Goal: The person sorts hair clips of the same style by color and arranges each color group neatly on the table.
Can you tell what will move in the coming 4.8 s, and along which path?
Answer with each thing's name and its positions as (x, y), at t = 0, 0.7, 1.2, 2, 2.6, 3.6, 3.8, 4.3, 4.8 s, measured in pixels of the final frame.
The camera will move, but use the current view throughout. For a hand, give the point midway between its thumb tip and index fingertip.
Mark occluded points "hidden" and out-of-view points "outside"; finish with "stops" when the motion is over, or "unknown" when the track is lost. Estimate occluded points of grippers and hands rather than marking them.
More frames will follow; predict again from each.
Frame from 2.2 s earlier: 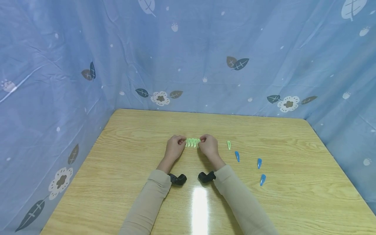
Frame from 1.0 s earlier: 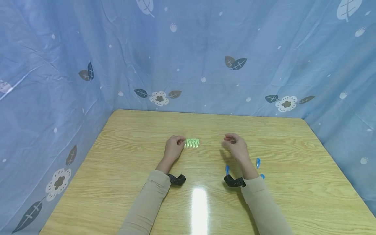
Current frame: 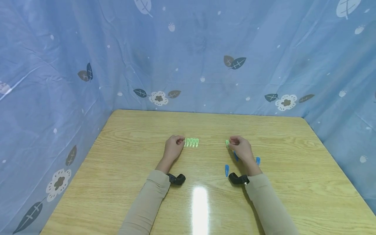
light green snap hair clip: (227, 144) (228, 142) (229, 142) (219, 141) (203, 142) stops
right hand: (231, 142) (231, 142) (232, 141) (222, 140) (205, 142) (203, 142) (204, 142) (205, 142) (207, 142)

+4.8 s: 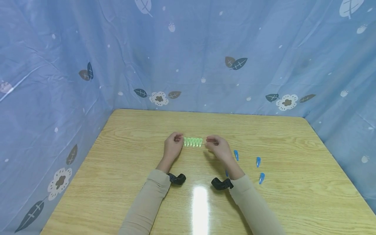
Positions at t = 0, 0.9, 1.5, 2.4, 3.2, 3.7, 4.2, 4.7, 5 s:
blue snap hair clip: (227, 173) (227, 173) (227, 169) (226, 167) (219, 161) (195, 153) (184, 152) stops
left hand: (183, 137) (230, 163) (232, 167) (229, 168) (221, 162) (197, 153) (186, 150) stops
right hand: (208, 141) (249, 155) (268, 172) (265, 178) stops

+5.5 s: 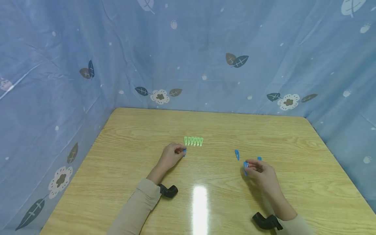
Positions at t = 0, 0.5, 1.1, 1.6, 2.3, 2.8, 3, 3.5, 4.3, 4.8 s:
blue snap hair clip: (246, 167) (210, 154) (190, 151) stops
right hand: (247, 165) (212, 153) (191, 150) (190, 150) (201, 147) (222, 145) (233, 147) (259, 153) (263, 158) (261, 157)

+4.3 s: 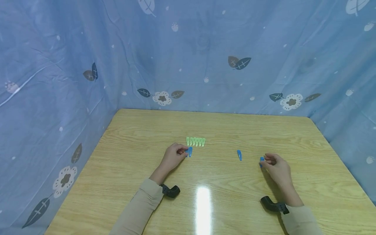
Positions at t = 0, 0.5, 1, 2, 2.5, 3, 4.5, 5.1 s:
blue snap hair clip: (261, 161) (262, 159) (258, 156) (219, 153) (199, 153) (194, 152) stops
right hand: (265, 159) (264, 157) (261, 153) (221, 152) (200, 152) (195, 151) (216, 148) (240, 150)

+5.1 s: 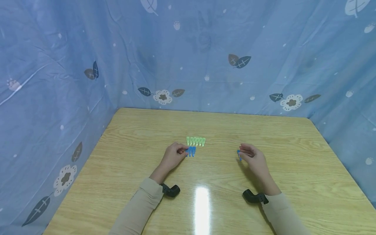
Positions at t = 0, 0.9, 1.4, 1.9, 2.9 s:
blue snap hair clip: (239, 155) (239, 153) (230, 151) (216, 152) (197, 151)
right hand: (241, 149) (241, 153) (232, 149) (217, 150) (199, 151)

